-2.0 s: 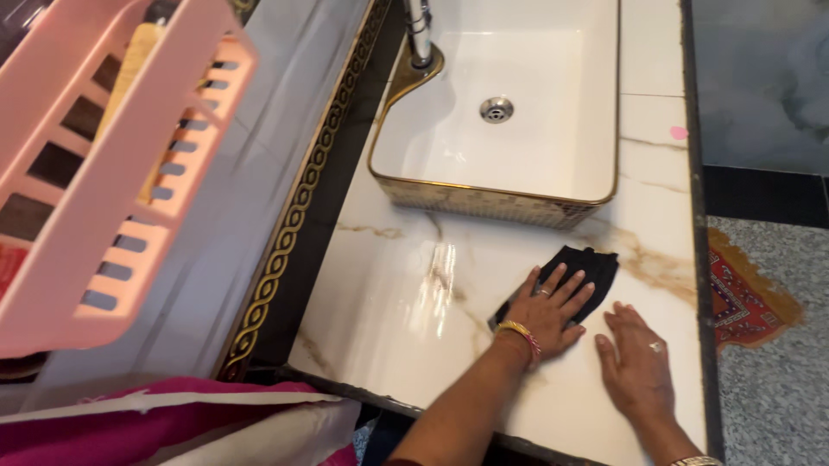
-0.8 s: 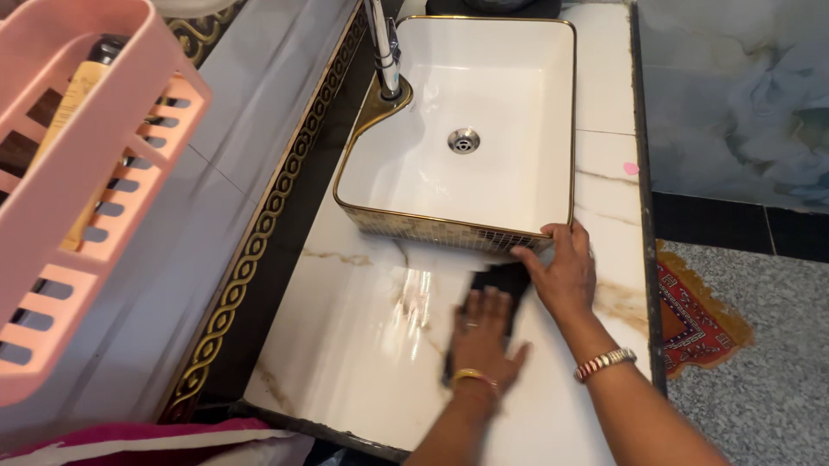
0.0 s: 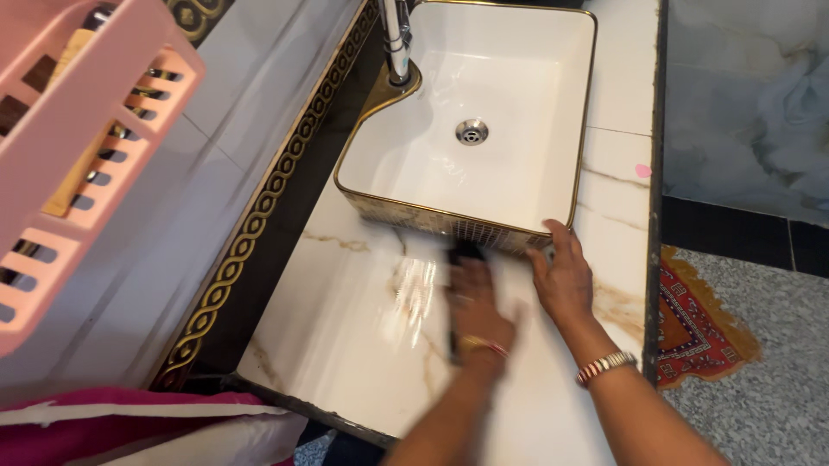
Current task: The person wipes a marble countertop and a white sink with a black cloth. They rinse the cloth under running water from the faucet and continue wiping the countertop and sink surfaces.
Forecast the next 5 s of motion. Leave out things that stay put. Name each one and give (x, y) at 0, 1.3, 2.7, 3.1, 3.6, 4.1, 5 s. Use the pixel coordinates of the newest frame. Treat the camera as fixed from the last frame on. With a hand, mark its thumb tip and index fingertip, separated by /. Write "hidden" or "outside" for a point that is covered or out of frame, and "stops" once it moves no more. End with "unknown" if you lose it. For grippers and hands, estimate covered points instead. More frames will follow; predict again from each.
black cloth with grey stripe: (468, 295) (531, 357) (373, 317) (558, 385) (402, 346) (558, 368) (423, 336)
left hand: (520, 306)/(479, 264) (541, 402)/(544, 350) (401, 327)/(382, 294) (505, 348)/(496, 321) (337, 391)/(354, 309) (339, 360)/(360, 304) (323, 393)/(343, 300)
right hand: (530, 253)/(551, 223) (565, 374)/(589, 347) (596, 396)/(603, 365) (588, 380)/(608, 355) (392, 379)/(391, 345) (511, 381)/(532, 346) (396, 366)/(410, 329)

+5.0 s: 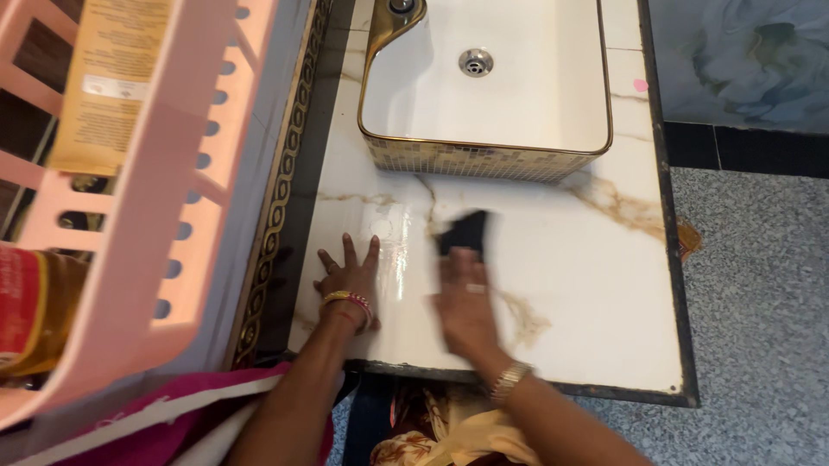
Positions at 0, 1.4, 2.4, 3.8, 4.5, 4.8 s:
black cloth with grey stripe: (464, 261) (584, 294) (571, 230) (583, 315) (556, 266) (554, 216)
left hand: (374, 330)/(375, 237) (374, 319)/(374, 235) (369, 310)/(336, 246) (578, 306)/(559, 274) (573, 269)/(555, 246) (551, 232)/(543, 209)
right hand: (440, 294)/(454, 255) (570, 317)/(558, 301) (553, 230)/(555, 202) (588, 329)/(573, 319) (604, 280)/(594, 279) (606, 250)/(594, 245)

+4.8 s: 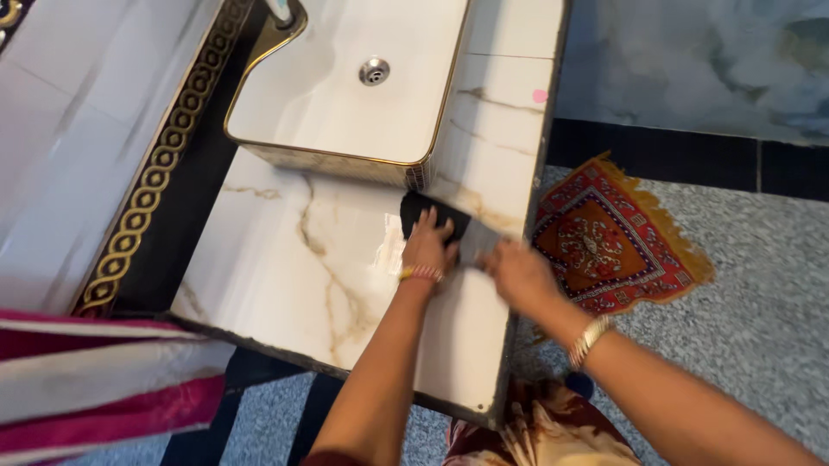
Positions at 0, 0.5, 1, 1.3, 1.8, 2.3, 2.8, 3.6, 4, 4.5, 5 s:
black cloth with grey stripe: (453, 233) (406, 341) (479, 186) (496, 130) (525, 55) outside outside (489, 126) (490, 112) (456, 126) (432, 197)
left hand: (454, 249)/(450, 226) (440, 345)/(383, 330) (500, 206)/(454, 170) (490, 153)/(483, 115) (542, 81)/(507, 41) (556, 16)/outside (560, 16)/outside (473, 147)/(469, 129) (471, 123)/(462, 126) (476, 160)/(464, 149) (446, 226)/(439, 220)
right hand: (491, 273)/(485, 266) (467, 374)/(448, 365) (522, 234)/(509, 207) (520, 189)/(521, 175) (542, 90)/(548, 72) (564, 20)/outside (573, 13)/(568, 3) (526, 125)/(517, 123) (497, 81)/(493, 81) (487, 123)/(469, 123) (471, 186)/(448, 188)

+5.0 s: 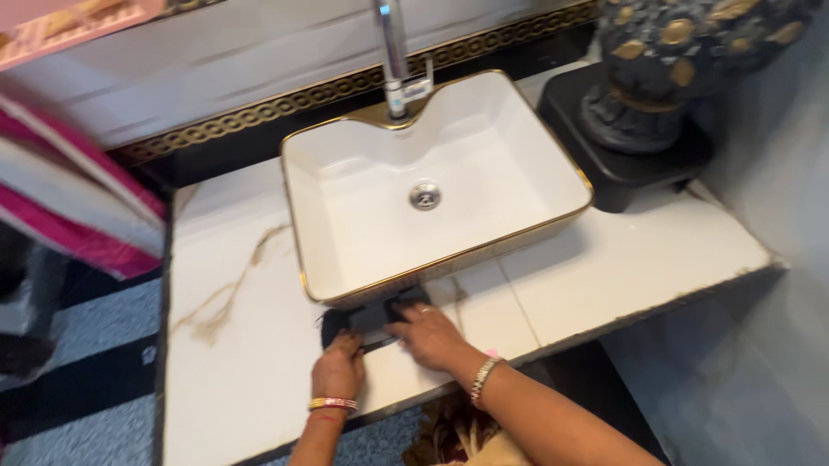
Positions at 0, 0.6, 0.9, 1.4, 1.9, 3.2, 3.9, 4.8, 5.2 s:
black cloth with grey stripe: (373, 318) (545, 270) (584, 266) (634, 270) (680, 277) (347, 350) (595, 264) (609, 305) (445, 330)
left hand: (357, 349)/(362, 338) (532, 307)/(538, 289) (564, 303)/(574, 283) (619, 308)/(628, 285) (639, 295)/(665, 291) (335, 393)/(335, 372) (586, 314)/(584, 278) (577, 331)/(595, 321) (419, 357)/(432, 350)
right hand: (403, 345)/(390, 326) (563, 272)/(560, 259) (611, 272)/(605, 266) (670, 277)/(662, 271) (723, 299)/(721, 285) (389, 361)/(370, 341) (624, 267)/(625, 257) (637, 315)/(660, 310) (482, 337)/(482, 319)

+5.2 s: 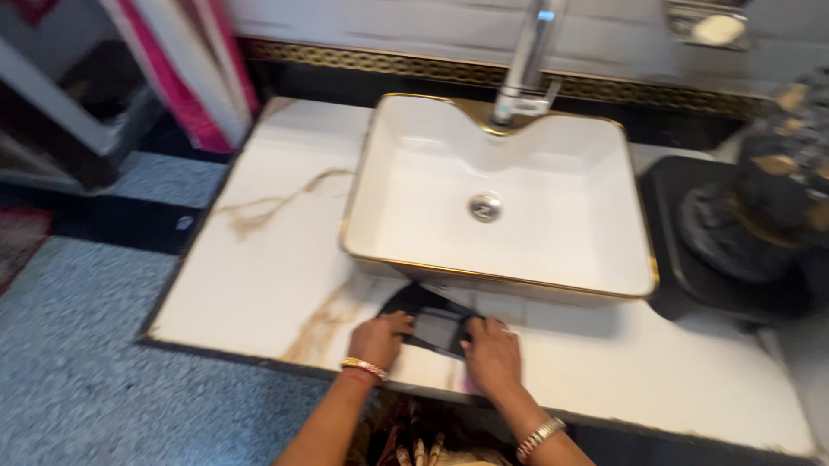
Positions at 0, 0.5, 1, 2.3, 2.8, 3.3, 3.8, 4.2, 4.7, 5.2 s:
black cloth with grey stripe: (431, 321) (340, 321) (558, 326) (473, 317) (381, 290) (391, 275) (269, 271) (362, 215) (302, 237) (375, 176)
left hand: (395, 332)/(410, 333) (312, 341)/(321, 336) (517, 361)/(533, 340) (427, 313)/(440, 313) (291, 307)/(284, 288) (260, 319)/(212, 282) (249, 299)/(220, 264) (283, 275)/(260, 241) (294, 240)/(274, 204) (309, 247)/(291, 200)
right hand: (462, 346)/(471, 330) (393, 345)/(375, 323) (604, 349)/(607, 342) (497, 345)/(513, 342) (415, 309)/(416, 288) (418, 296)/(386, 289) (279, 296)/(257, 285) (349, 226)/(353, 204) (289, 249)/(294, 220) (355, 178)/(379, 164)

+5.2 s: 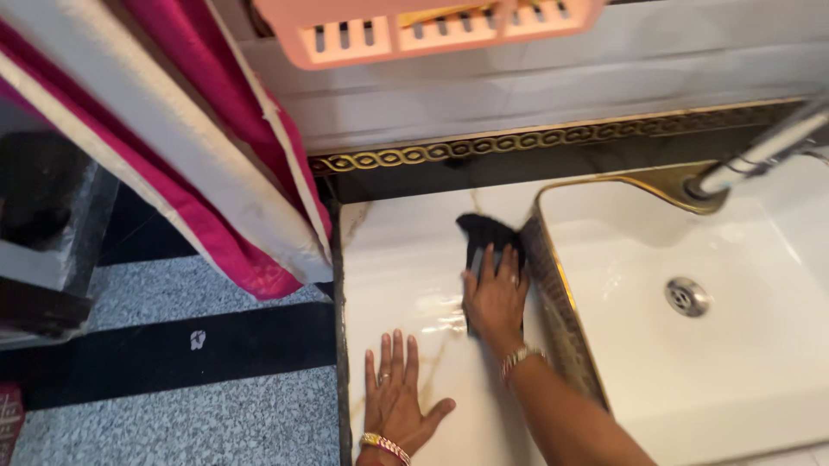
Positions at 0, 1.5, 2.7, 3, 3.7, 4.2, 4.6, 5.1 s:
black cloth with grey stripe: (492, 265) (764, 360) hidden hidden (679, 324) (740, 284) outside (770, 276)
left hand: (454, 397)/(405, 333) (778, 320)/(753, 307) (744, 238)/(735, 244) (817, 219)/(779, 217) (660, 263)/(666, 269) (713, 239)/(734, 240) (825, 209)/(808, 212) (771, 219)/(742, 236)
right hand: (466, 274)/(491, 247) (785, 267)/(755, 257) outside outside (723, 195)/(705, 188) outside outside (787, 114)/(775, 110)

